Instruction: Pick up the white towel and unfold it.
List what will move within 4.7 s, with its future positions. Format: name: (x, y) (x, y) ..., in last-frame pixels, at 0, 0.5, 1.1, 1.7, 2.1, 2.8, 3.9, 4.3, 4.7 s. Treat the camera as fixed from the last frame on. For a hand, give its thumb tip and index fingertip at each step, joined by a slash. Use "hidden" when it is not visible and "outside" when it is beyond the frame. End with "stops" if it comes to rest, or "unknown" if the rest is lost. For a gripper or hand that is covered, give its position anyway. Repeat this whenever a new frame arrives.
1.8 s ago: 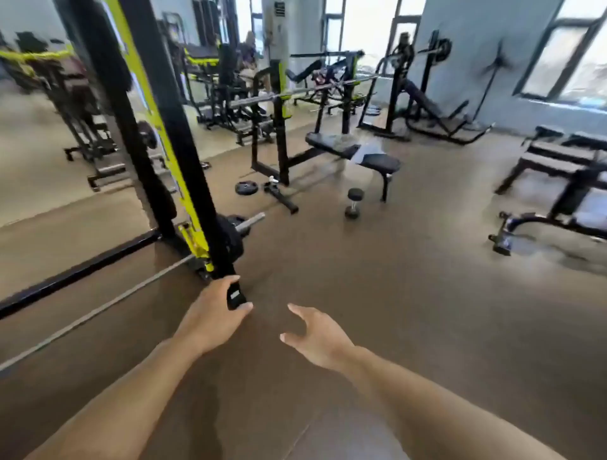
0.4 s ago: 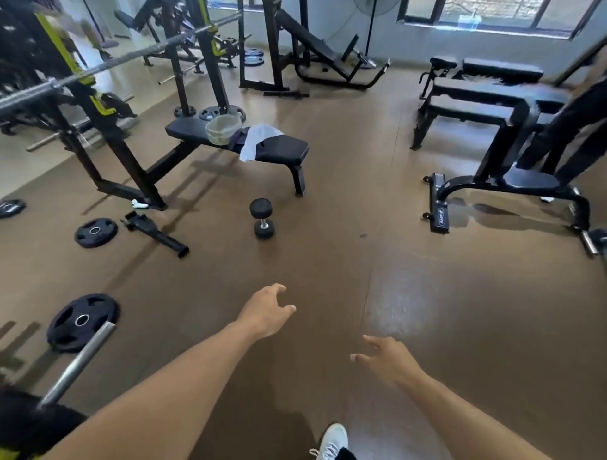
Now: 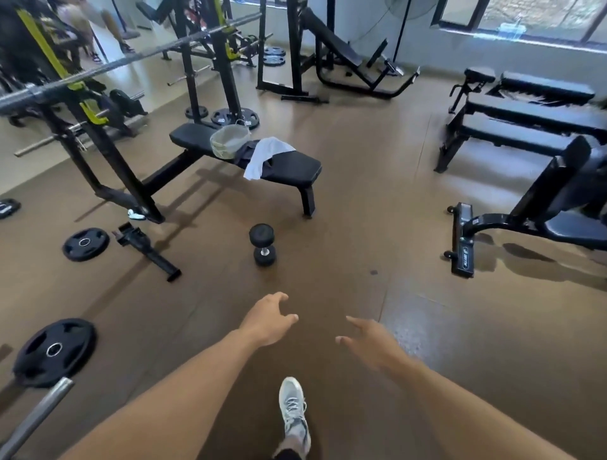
left hand: (296, 315)/(286, 297) (310, 201)/(302, 195) (222, 170)/(211, 170) (164, 142)/(159, 142) (163, 109)/(159, 108) (218, 97)/(218, 98) (267, 149)/(265, 145) (267, 149)/(265, 146) (265, 143)/(263, 139)
right hand: (335, 339)/(347, 318) (332, 213)/(338, 205) (244, 162)/(244, 157) (185, 139)/(192, 135) (188, 112)/(194, 109) (232, 98)/(242, 99) (269, 146)/(270, 141) (270, 146)/(274, 145) (274, 128)/(274, 130)

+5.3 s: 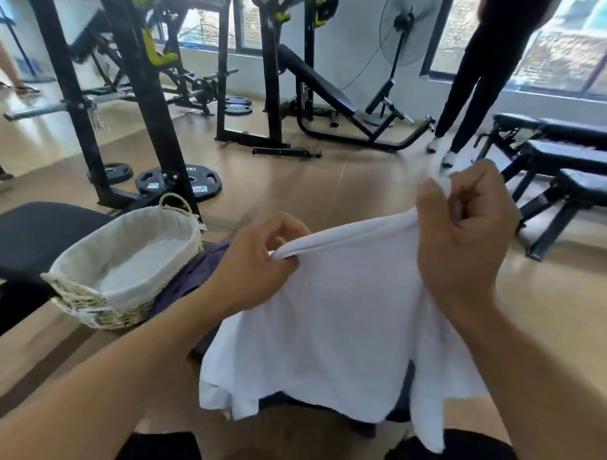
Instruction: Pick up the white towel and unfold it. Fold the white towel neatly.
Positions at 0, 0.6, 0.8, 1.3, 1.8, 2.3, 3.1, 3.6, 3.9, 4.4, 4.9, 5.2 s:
white towel: (351, 313) (296, 314) (285, 318) (287, 308) (308, 309) (297, 324) (293, 304) (293, 321) (287, 320) (282, 320) (288, 323) (288, 322)
left hand: (290, 258)/(309, 245) (219, 279)/(215, 277) (220, 270)/(227, 275) (234, 249)/(230, 252) (248, 246)/(243, 250) (288, 274)/(285, 269) (259, 253)/(253, 245) (281, 272)/(279, 276) (274, 274)/(274, 269) (273, 275)/(276, 274) (275, 284)/(282, 274) (277, 281)/(284, 269)
right hand: (427, 178)/(445, 205) (312, 309)/(318, 275) (286, 285)/(286, 258) (309, 286)/(327, 281) (335, 272)/(349, 268) (288, 273)/(290, 273) (305, 278)/(300, 274) (287, 289)/(292, 249) (288, 282)/(281, 257) (283, 274)/(286, 274) stops

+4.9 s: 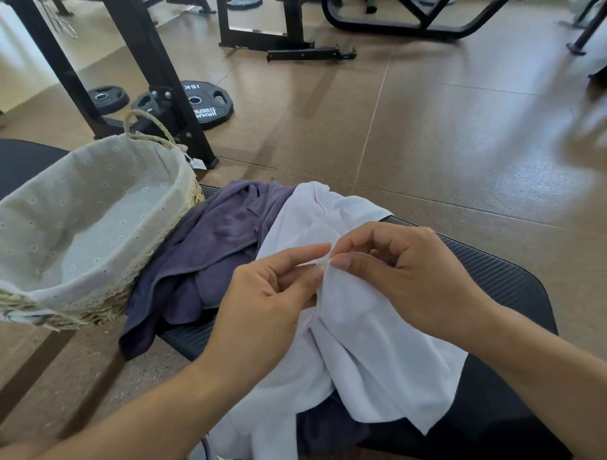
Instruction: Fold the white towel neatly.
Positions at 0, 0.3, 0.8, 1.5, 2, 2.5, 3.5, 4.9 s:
white towel: (346, 341) (348, 344) (349, 345) (345, 334) (338, 321) (335, 327) (316, 325) (317, 321)
left hand: (318, 271)/(329, 251) (323, 268)/(335, 244) (334, 288)/(337, 243) (302, 313)/(306, 304) (250, 283)/(244, 268) (250, 275)/(248, 277) (221, 245)/(215, 239) (220, 242)/(215, 242)
right hand: (334, 259)/(334, 266) (333, 257)/(333, 259) (331, 263)/(336, 258) (379, 254)/(349, 218) (366, 255)/(379, 250) (379, 250)/(379, 249) (400, 246)/(384, 241) (409, 254)/(425, 248)

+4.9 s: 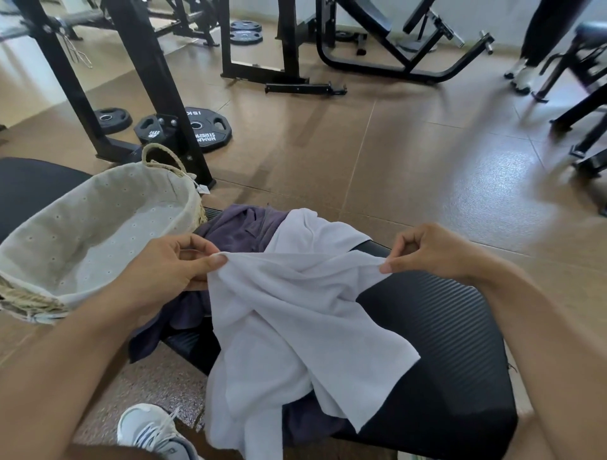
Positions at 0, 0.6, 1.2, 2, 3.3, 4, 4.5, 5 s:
white towel: (303, 327) (301, 320) (301, 326) (301, 330) (437, 366) (398, 392) (378, 355) (375, 354)
left hand: (225, 258)/(220, 259) (221, 244)/(220, 245) (220, 256)/(224, 254) (223, 264)/(212, 261) (263, 192)/(288, 228) (298, 254)/(298, 275) (300, 233)/(296, 253) (302, 241)/(297, 245)
right hand: (380, 273)/(393, 268) (379, 260)/(377, 254) (389, 263)/(389, 262) (386, 261)/(384, 256) outside (512, 262)/(524, 295) (442, 248)/(458, 271) (359, 258)/(359, 253)

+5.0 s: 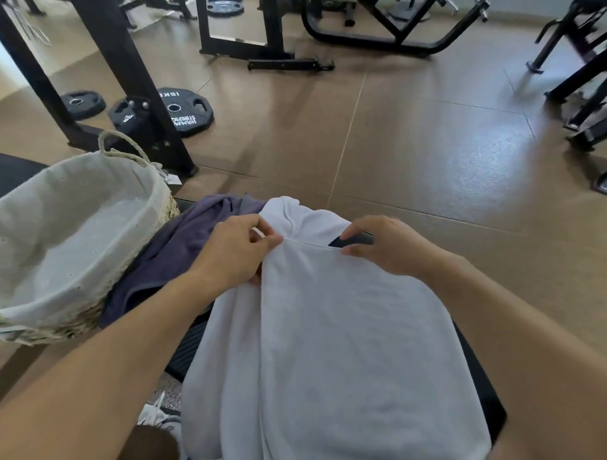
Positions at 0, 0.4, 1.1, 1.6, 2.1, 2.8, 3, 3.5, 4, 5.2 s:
white towel: (360, 351) (361, 355) (359, 351) (359, 352) (363, 355) (370, 343) (363, 332) (359, 290) (340, 311) (334, 319)
left hand: (280, 234)/(274, 239) (278, 231)/(271, 236) (281, 233)/(271, 236) (281, 235)/(272, 236) (298, 239)/(284, 232) (306, 294)/(290, 286) (307, 300)/(290, 288) (272, 261)/(257, 256) (290, 245)/(278, 235) (290, 246)/(284, 247)
right hand: (342, 249)/(343, 243) (341, 248)/(344, 255) (334, 255)/(337, 251) (340, 243)/(345, 245) (309, 259)/(311, 233) (345, 219)/(354, 216) (356, 207)/(364, 206) (421, 185)/(423, 181) (329, 241)/(314, 242) (306, 268)/(306, 265)

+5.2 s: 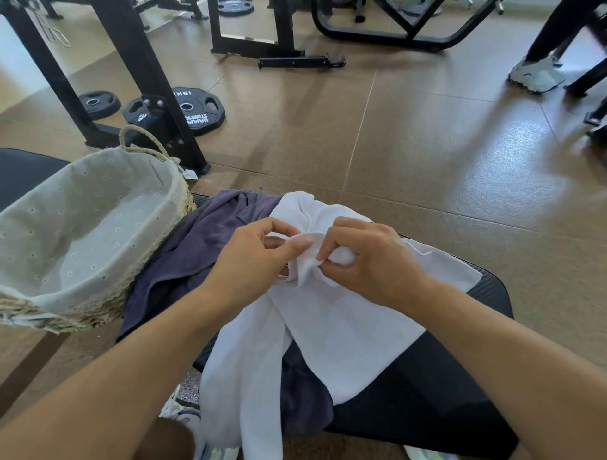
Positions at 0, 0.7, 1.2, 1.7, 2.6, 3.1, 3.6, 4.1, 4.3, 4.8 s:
white towel: (353, 311) (352, 311) (352, 313) (353, 313) (360, 284) (457, 367) (387, 295) (403, 321) (409, 389) (360, 311)
left hand: (309, 238)/(302, 240) (298, 234)/(302, 237) (310, 232)/(319, 249) (316, 242)/(315, 236) (270, 225)/(264, 227) (294, 256)/(288, 264) (300, 229)/(298, 221) (285, 231)/(274, 233) (245, 260)/(260, 244) (268, 200)/(266, 202)
right hand: (324, 261)/(324, 258) (313, 257)/(325, 249) (315, 251)/(325, 247) (316, 250)/(326, 245) (463, 199)/(464, 208) (550, 261)/(548, 268) (459, 209)/(457, 216) (536, 218)/(527, 232) outside/(598, 235) (433, 202)/(434, 208)

